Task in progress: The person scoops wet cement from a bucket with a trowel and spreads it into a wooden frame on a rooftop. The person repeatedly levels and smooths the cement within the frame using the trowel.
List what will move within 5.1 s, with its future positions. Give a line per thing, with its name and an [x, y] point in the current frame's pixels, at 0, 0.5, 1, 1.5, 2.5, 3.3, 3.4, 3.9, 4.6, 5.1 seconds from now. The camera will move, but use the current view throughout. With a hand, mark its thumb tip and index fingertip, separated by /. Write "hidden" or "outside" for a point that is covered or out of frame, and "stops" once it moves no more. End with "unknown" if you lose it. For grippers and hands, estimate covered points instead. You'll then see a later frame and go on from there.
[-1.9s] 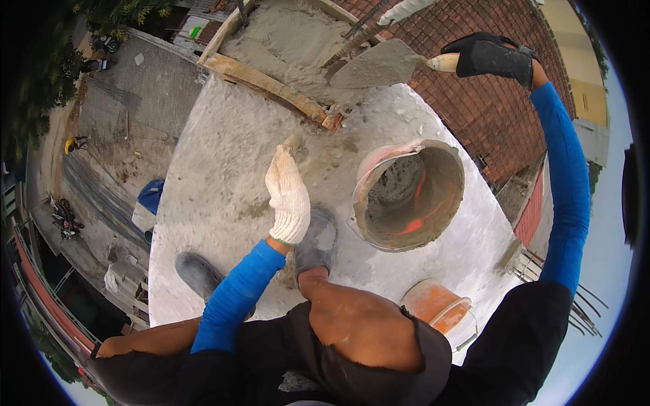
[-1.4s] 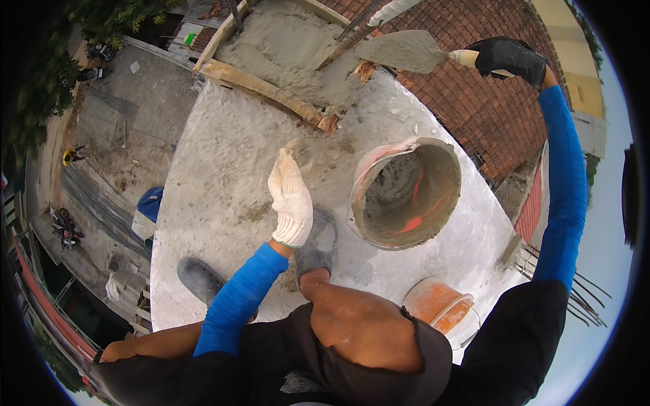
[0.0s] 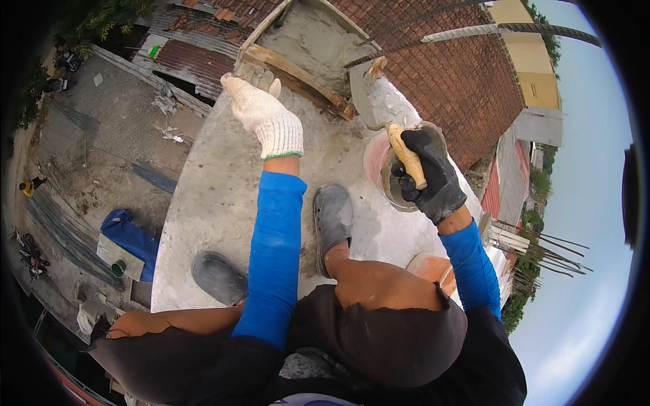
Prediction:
wooden-handled trowel: [374, 114] [330, 124] [318, 112] [322, 94] [426, 129] [432, 166] [443, 159] [440, 176] [401, 187] [417, 195]
cement-coated bucket of wet cement: [398, 167] [398, 167] [398, 167] [398, 167] [398, 167] [418, 166] [418, 165] [419, 166] [438, 170] [436, 170]
left hand: [223, 80]/[236, 74] [179, 106]/[204, 84] [171, 110]/[194, 87] [176, 106]/[195, 88] [244, 74]/[255, 64] [388, 128]/[380, 125] [386, 128]/[378, 126] [379, 127]/[374, 123] [383, 125]/[388, 127] [381, 124]/[385, 125]
right hand: [413, 144]/[403, 139] [341, 151]/[338, 157] [322, 147]/[322, 150] [344, 150]/[339, 147] [444, 194]/[460, 164] [449, 201]/[449, 177] [454, 191]/[455, 167] [449, 218]/[456, 195] [410, 220]/[413, 206] [434, 237]/[428, 224]

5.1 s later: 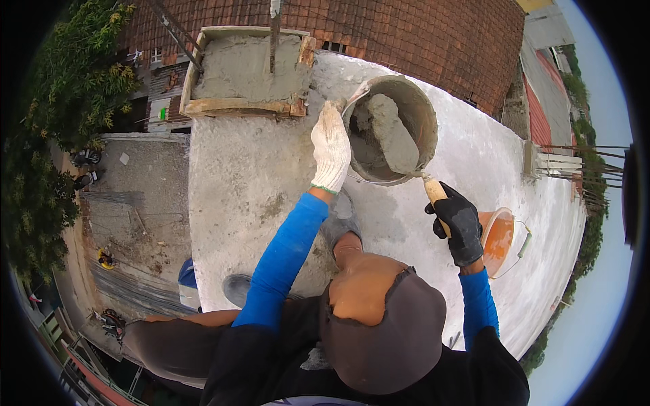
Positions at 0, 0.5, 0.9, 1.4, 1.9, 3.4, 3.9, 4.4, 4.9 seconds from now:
wooden-handled trowel: [406, 160] [300, 122] [225, 54] [366, 118] [398, 120] [390, 162] [400, 163] [345, 129] [207, 77]
cement-coated bucket of wet cement: [390, 130] [350, 139] [350, 139] [350, 139] [354, 153] [392, 133] [391, 134] [355, 142] [355, 142]
left hand: [329, 106]/[342, 102] [206, 123]/[219, 113] [179, 144]/[197, 133] [263, 98]/[283, 95] [363, 94]/[363, 105] [349, 105]/[348, 104] [342, 104]/[347, 106] [225, 111]/[245, 103] [182, 139]/[203, 129]
right hand: [439, 202]/[433, 187] [366, 172]/[359, 145] [244, 78]/[244, 61] [392, 209]/[407, 162] [427, 147]/[416, 122] [421, 194]/[417, 178] [437, 200]/[427, 187] [408, 190]/[401, 168] [231, 94]/[217, 90]

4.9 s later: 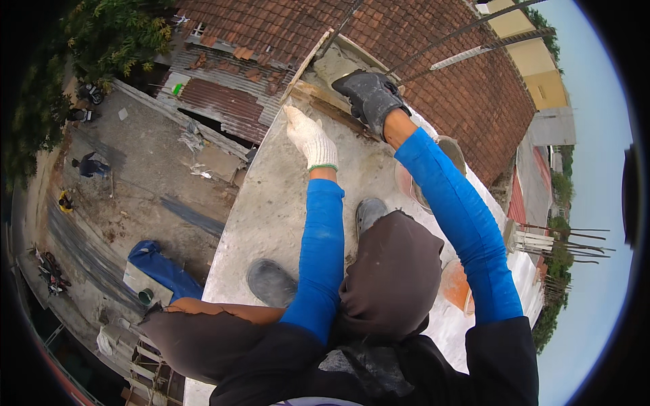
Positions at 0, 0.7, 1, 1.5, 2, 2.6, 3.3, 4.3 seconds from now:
wooden-handled trowel: [337, 71] [352, 75] [351, 79] [357, 81] [364, 74] [351, 72] [358, 83] [352, 83]
left hand: [284, 106]/[292, 110] [286, 104]/[298, 105] [288, 105]/[299, 106] [284, 105]/[296, 106] [281, 103]/[291, 104] [277, 106]/[285, 105] [283, 102]/[290, 102] [269, 105]/[278, 104]
right hand: [351, 96]/[339, 86] [357, 98]/[368, 97] [362, 103]/[371, 101] [383, 114]/[378, 92] [372, 87]/[380, 96] [357, 92]/[360, 92] [367, 107]/[374, 95] [355, 106]/[356, 111]

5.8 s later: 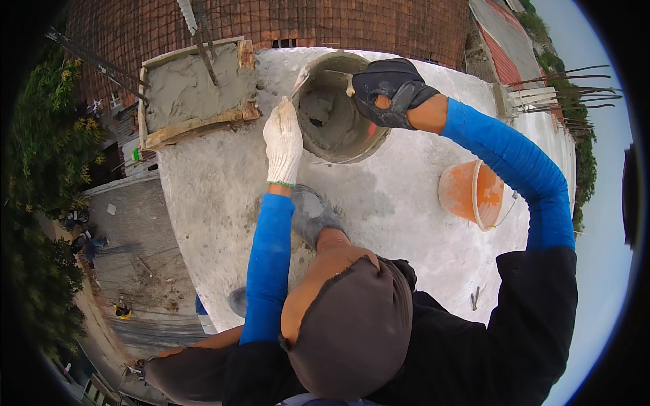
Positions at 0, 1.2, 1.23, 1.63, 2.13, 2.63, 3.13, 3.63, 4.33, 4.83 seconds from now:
wooden-handled trowel: [346, 89] [394, 141] [394, 139] [368, 88] [357, 135] [358, 139] [372, 134] [242, 112] [188, 98] [174, 109]
cement-coated bucket of wet cement: [340, 109] [338, 111] [337, 112] [344, 109] [349, 109] [354, 109] [344, 108] [339, 95] [336, 114] [336, 114]
left hand: [287, 103]/[289, 104] [288, 109]/[291, 103] [289, 109]/[291, 104] [297, 96]/[293, 91] [294, 107]/[292, 98] [301, 103]/[300, 93] [291, 106]/[291, 97] [298, 116]/[301, 110] [311, 136]/[319, 129] [306, 130]/[312, 122]
right hand: [366, 108]/[367, 101] [453, 183]/[446, 149] [452, 182]/[445, 148] [405, 112]/[395, 87] [387, 152]/[391, 144] [402, 157]/[391, 145] [426, 172]/[412, 152] [322, 154]/[313, 123] [215, 90]/[203, 110] [172, 123]/[181, 128]

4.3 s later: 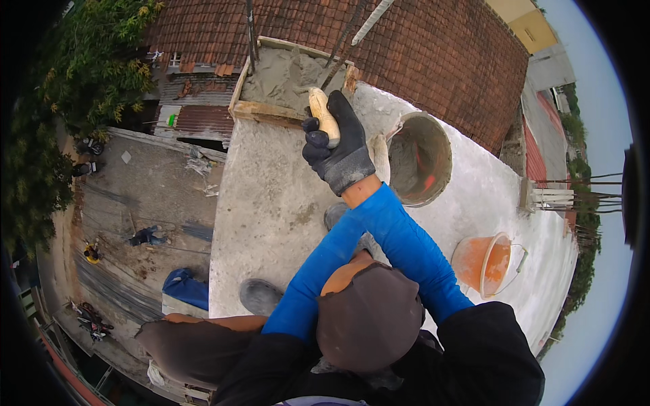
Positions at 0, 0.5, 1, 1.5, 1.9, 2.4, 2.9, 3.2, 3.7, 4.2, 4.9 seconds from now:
wooden-handled trowel: [309, 89] [285, 91] [301, 95] [289, 87] [295, 84] [283, 83] [287, 79] [298, 94] [310, 112] [280, 92] [313, 97]
left hand: [372, 170]/[379, 168] [371, 163]/[376, 159] [371, 149]/[374, 144] [367, 163]/[371, 157] [365, 168]/[371, 163] [368, 168]/[376, 161] [372, 169]/[382, 161] [364, 153]/[365, 143] [379, 155]/[372, 148] [375, 143]/[376, 142] [386, 154]/[381, 149]
right hand: [337, 96]/[315, 106] [280, 101]/[281, 110] [291, 106]/[292, 117] [275, 85]/[276, 92] [278, 89]/[279, 96] [278, 86]/[278, 92] [290, 93]/[294, 101] [313, 112]/[318, 119] [313, 135]/[315, 142] [259, 102]/[261, 112] [341, 121]/[344, 125]

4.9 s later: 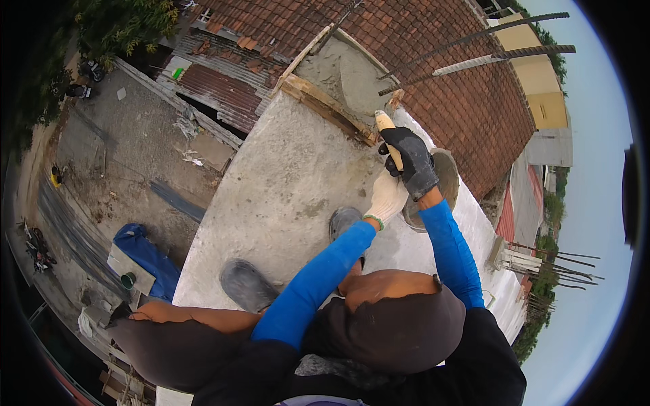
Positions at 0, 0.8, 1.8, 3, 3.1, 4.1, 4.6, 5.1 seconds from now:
wooden-handled trowel: [370, 101] [351, 90] [451, 209] [450, 189] [458, 191] [426, 113] [447, 118] [456, 201]
cement-coated bucket of wet cement: [437, 185] [437, 185] [447, 193] [448, 190] [448, 190] [454, 180] [456, 175] [467, 183]
left hand: [404, 176]/[398, 170] [384, 186]/[387, 180] [401, 153]/[400, 151] [416, 159]/[407, 154] [416, 159]/[407, 155] [405, 162]/[399, 157] [406, 162]/[399, 155] [416, 164]/[410, 157]
right hand: [388, 133]/[386, 137] [348, 112]/[351, 118] [453, 250]/[463, 235] [461, 216]/[461, 212] [473, 213]/[471, 204] [459, 143]/[454, 129] [470, 165]/[468, 149] [471, 239]/[478, 218]

